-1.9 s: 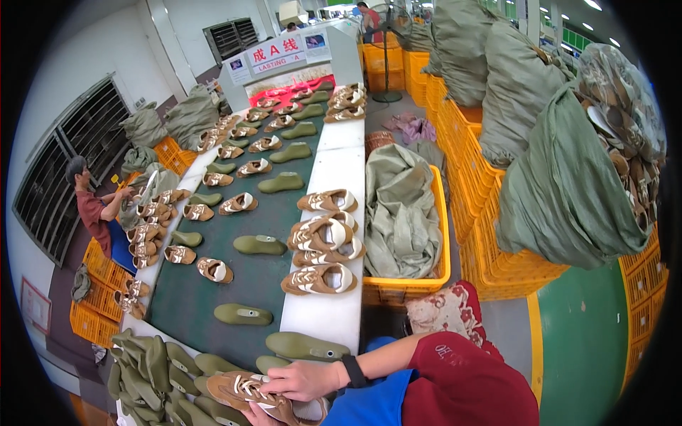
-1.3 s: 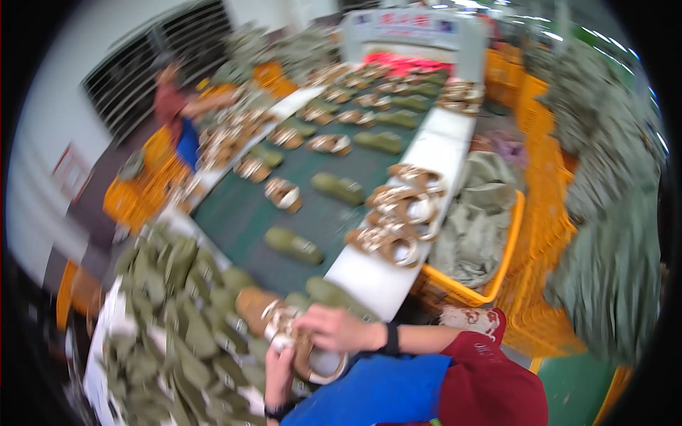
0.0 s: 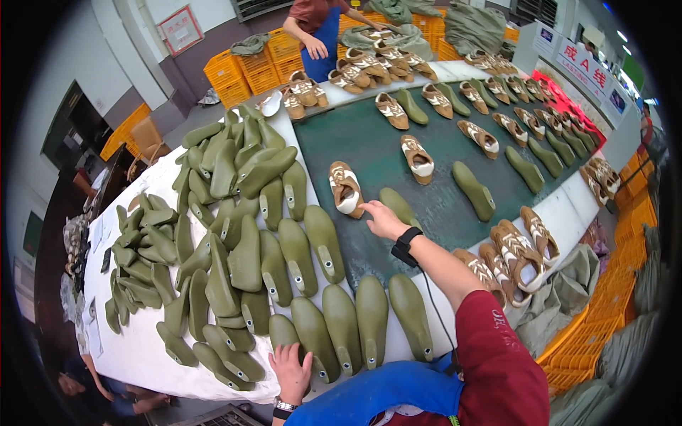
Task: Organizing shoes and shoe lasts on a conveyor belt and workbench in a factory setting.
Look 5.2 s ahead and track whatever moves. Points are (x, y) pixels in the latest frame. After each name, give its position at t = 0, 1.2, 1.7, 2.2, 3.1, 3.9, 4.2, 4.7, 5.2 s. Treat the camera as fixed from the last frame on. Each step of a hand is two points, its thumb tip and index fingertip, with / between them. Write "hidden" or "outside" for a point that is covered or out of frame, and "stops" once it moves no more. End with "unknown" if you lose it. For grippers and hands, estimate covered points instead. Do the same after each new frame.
brown and white sneaker: (345, 189) (363, 189) stops
left hand: (312, 357)/(297, 346) (299, 355)/(293, 349) (299, 355)/(293, 351) (300, 357)/(295, 352) (297, 357)/(293, 353) (300, 355)/(296, 351) (298, 357)/(294, 353) (296, 358)/(292, 353) (302, 360)/(297, 354)
right hand: (371, 220)/(362, 205) (385, 341)/(376, 331) (405, 326)/(401, 313) (407, 324)/(404, 313) (402, 325)/(399, 313) (406, 322)/(404, 310) (404, 323)/(402, 311) (400, 324)/(399, 311) (509, 160)/(505, 156)

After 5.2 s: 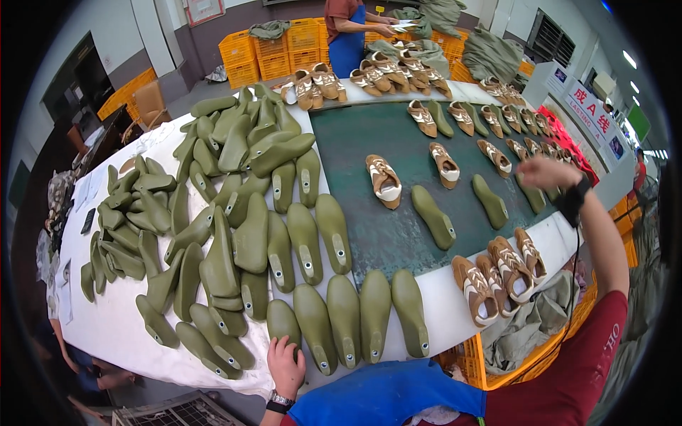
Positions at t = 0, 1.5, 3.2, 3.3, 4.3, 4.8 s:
green shoe last: (282, 153) (344, 142) (407, 123) stops
bunch of brown and white sneakers: hidden hidden (323, 80) (323, 80) (323, 80) (307, 138)
left hand: (299, 353)/(294, 347) (290, 366)/(289, 359) (296, 352)/(292, 346) unknown
right hand: (524, 182)/(519, 178) (373, 153)/(368, 153) (326, 242)/(336, 221) (323, 243)/(332, 223) (414, 162)/(409, 168) (361, 119)/(362, 141)

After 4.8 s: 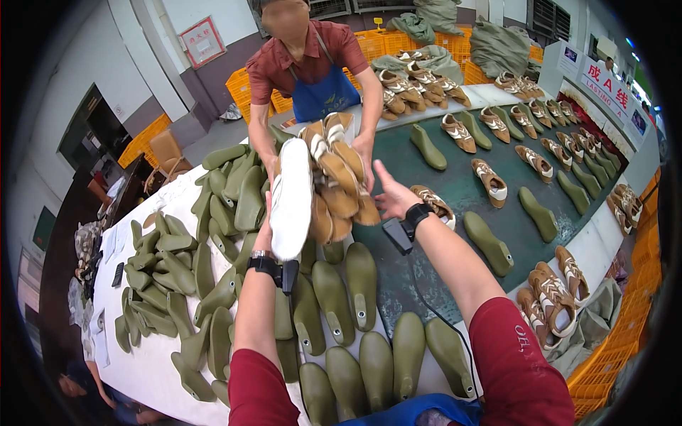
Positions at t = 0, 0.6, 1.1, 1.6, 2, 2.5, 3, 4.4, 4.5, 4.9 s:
bunch of brown and white sneakers: (323, 183) (337, 236) (501, 340) (512, 355) (512, 354) (510, 365) (515, 376) (514, 355) stops
brown and white sneaker: hidden hidden hidden hidden hidden hidden hidden (444, 316) (443, 313) (440, 298)
brown and white sneaker: hidden hidden hidden hidden hidden (470, 367) (482, 367) (462, 381) (462, 381) (452, 374)
brown and white sneaker: hidden hidden hidden (483, 394) (477, 388) (444, 409) stops
brown and white sneaker: hidden hidden hidden hidden hidden (499, 404) (492, 404) (493, 389) stops
left hand: (268, 195)/(294, 196) (308, 276)/(302, 257) (481, 350)/(503, 294) (500, 329)/(513, 336) (506, 333)/(515, 335) (508, 341)/(517, 316) (467, 392)/(491, 351) (466, 376)/(483, 334) (463, 375)/(481, 332) (440, 379)/(456, 342)
right hand: (375, 162)/(382, 180) (357, 267)/(349, 252) (495, 385)/(506, 354) (491, 396)/(503, 368) (492, 397)/(496, 370) (528, 423)/(520, 389) (515, 425)/(516, 404) (551, 336)/(545, 328) (555, 334)/(551, 323) (604, 308)/(596, 297)

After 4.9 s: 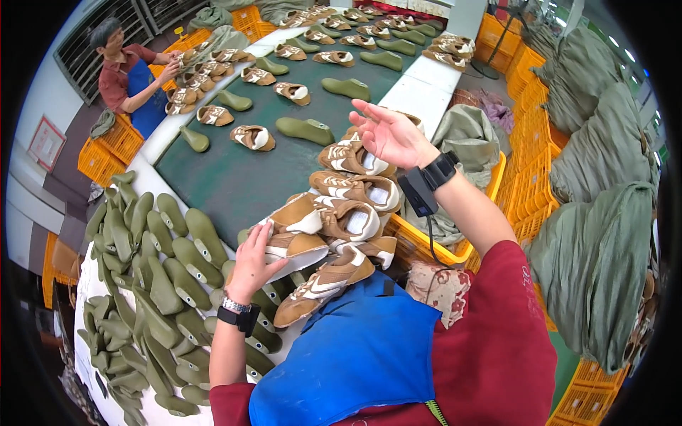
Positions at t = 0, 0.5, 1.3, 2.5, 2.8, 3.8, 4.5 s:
brown and white sneaker: (295, 214) (295, 214) (300, 213) (239, 190) (244, 184) (225, 188) (237, 170)
brown and white sneaker: (290, 253) (254, 272) (280, 263) (273, 290) (273, 287) (265, 287) (270, 282)
left hand: (285, 264)/(267, 224) (302, 267)/(278, 234) (251, 293)/(243, 282) (246, 330)/(245, 313) (259, 327)/(241, 304) (241, 313)/(225, 292) (271, 322)/(257, 302)
right hand: (371, 105)/(353, 104) (198, 217)/(190, 209) (298, 225)/(282, 203) (258, 189)/(245, 176) (237, 188)/(240, 186) (217, 182)/(229, 188) (251, 211)/(248, 208)

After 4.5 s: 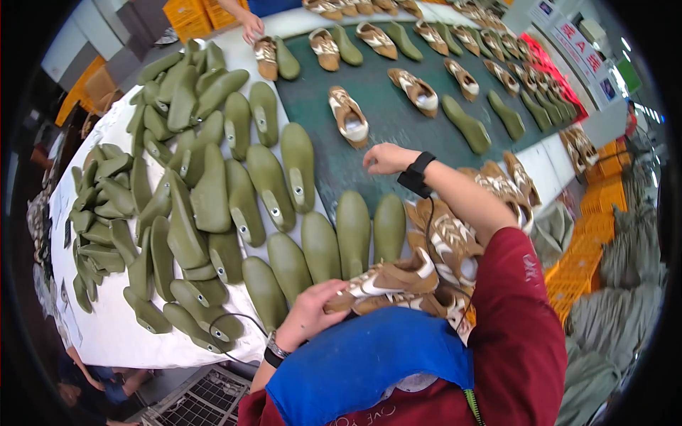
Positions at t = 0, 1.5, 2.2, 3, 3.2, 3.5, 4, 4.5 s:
brown and white sneaker: (384, 282) (299, 254) (280, 263) (372, 287) (361, 226) (352, 252) (356, 245) (353, 253)
green shoe last: (353, 232) (353, 232) (344, 169) (368, 176) stops
left hand: (346, 312)/(346, 286) (274, 304)/(263, 283) (266, 307)/(256, 290) (277, 294)/(260, 267) (281, 303)/(268, 285) (283, 302)/(264, 284) (294, 298)/(280, 294) (292, 300)/(282, 299)
right hand: (372, 174)/(367, 167) (384, 169)/(377, 157) (362, 203)/(351, 196) (382, 290)/(377, 274) (358, 275)/(363, 259) (345, 286)/(347, 273) (350, 280)/(351, 273) (361, 282)/(358, 265)

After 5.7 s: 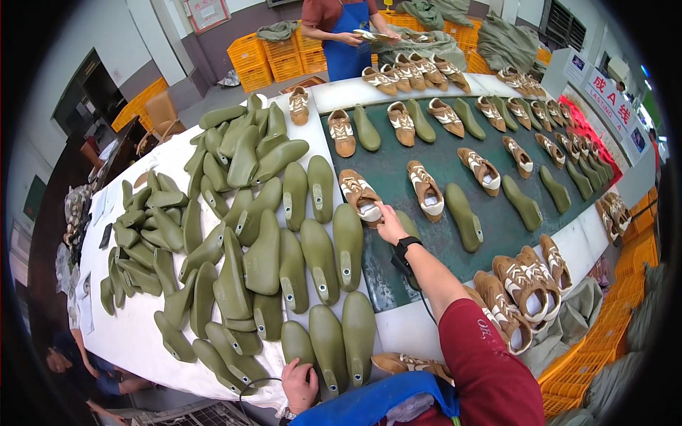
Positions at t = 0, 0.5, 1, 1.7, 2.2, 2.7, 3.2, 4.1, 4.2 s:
brown and white sneaker: (361, 197) (374, 205) stops
brown and white sneaker: (410, 365) (410, 365) (410, 365) (415, 342) (410, 339) stops
brown and white sneaker: (461, 348) (461, 348) (461, 348) (461, 348) (455, 350) (410, 388) stops
left hand: (311, 370)/(310, 367) (310, 362)/(308, 358) (309, 361)/(307, 356) (308, 360)/(306, 355) (315, 360)/(314, 356) (317, 361)/(314, 357) outside (242, 356)/(227, 349) (242, 355)/(227, 348)
right hand: (381, 224)/(376, 203) (417, 268)/(407, 256) (626, 299)/(626, 287) (425, 396)/(422, 380) (471, 378)/(479, 368) (379, 377)/(374, 361) (337, 350)/(339, 333) (342, 342)/(343, 337) (344, 341)/(345, 336)

